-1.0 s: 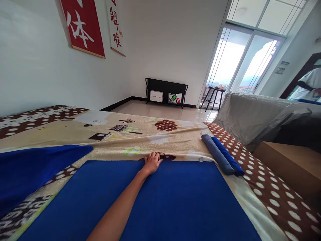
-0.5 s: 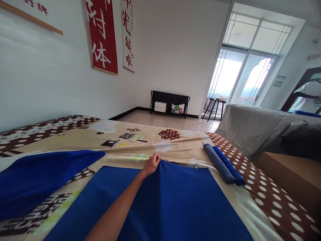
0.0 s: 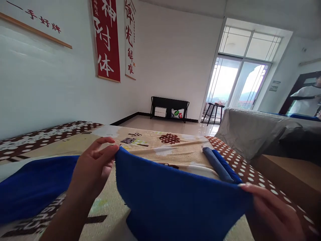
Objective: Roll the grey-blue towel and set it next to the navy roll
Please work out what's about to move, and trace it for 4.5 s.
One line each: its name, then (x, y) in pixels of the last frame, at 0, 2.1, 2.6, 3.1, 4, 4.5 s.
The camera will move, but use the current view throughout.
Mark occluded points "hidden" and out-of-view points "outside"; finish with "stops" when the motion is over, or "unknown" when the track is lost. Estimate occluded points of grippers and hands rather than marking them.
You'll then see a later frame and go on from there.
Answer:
blue towel: (178, 204) hidden (161, 216) (162, 207) (162, 204) (163, 202)

